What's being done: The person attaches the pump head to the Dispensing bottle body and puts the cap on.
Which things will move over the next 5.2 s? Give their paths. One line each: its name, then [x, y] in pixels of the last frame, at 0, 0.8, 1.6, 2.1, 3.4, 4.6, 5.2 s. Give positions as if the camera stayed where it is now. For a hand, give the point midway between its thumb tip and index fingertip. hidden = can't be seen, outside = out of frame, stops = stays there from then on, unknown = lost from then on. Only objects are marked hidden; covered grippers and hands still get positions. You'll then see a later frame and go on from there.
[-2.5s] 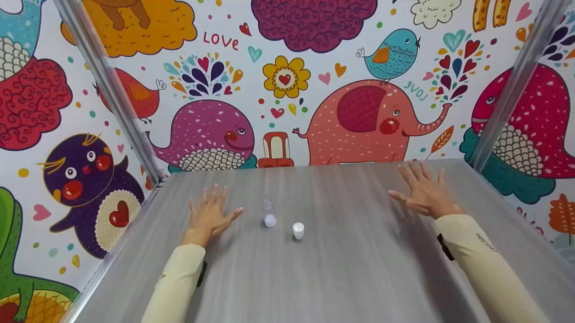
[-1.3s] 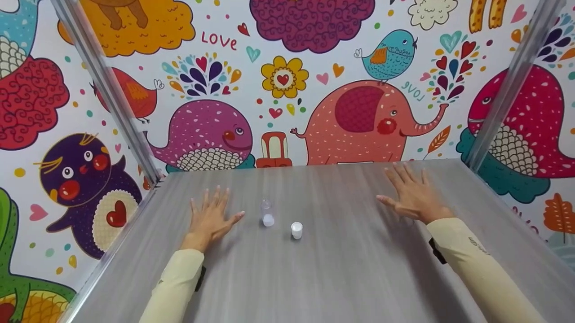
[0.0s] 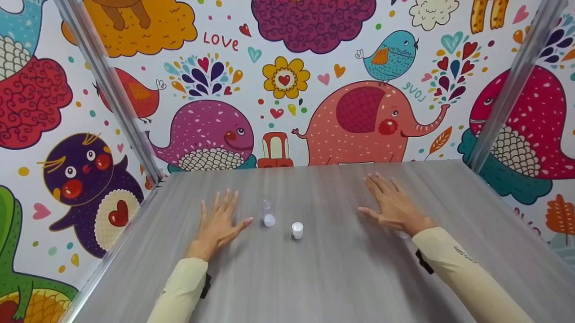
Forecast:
right hand: [361, 199] [343, 209] [326, 218] [317, 222] [300, 225] [294, 232] [293, 235]

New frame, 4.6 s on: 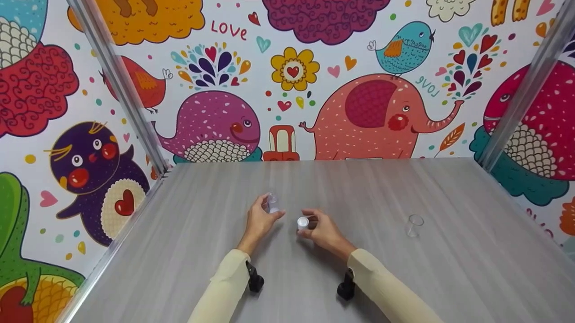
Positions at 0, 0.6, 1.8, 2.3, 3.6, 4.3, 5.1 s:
white pump head: [303, 223] [303, 223] [302, 222] [301, 219] [296, 204] [292, 197] [284, 194]
right hand: [300, 227] [298, 230] [298, 230] [298, 227] [294, 210] [288, 203] [281, 199]

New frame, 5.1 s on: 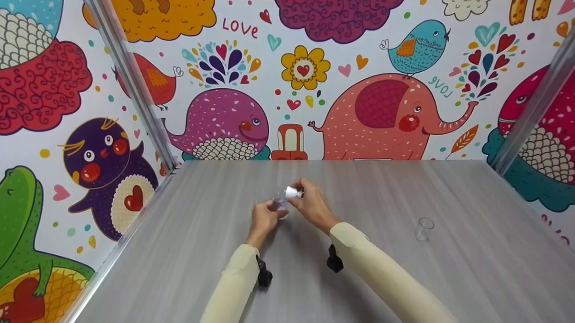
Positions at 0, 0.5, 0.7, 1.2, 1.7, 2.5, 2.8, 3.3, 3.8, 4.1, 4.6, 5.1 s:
white pump head: [292, 193] [287, 191] [288, 191] [285, 188] [283, 187] [280, 187] stops
right hand: [289, 198] [284, 197] [284, 197] [283, 194] [280, 187] [279, 192] [278, 193] unknown

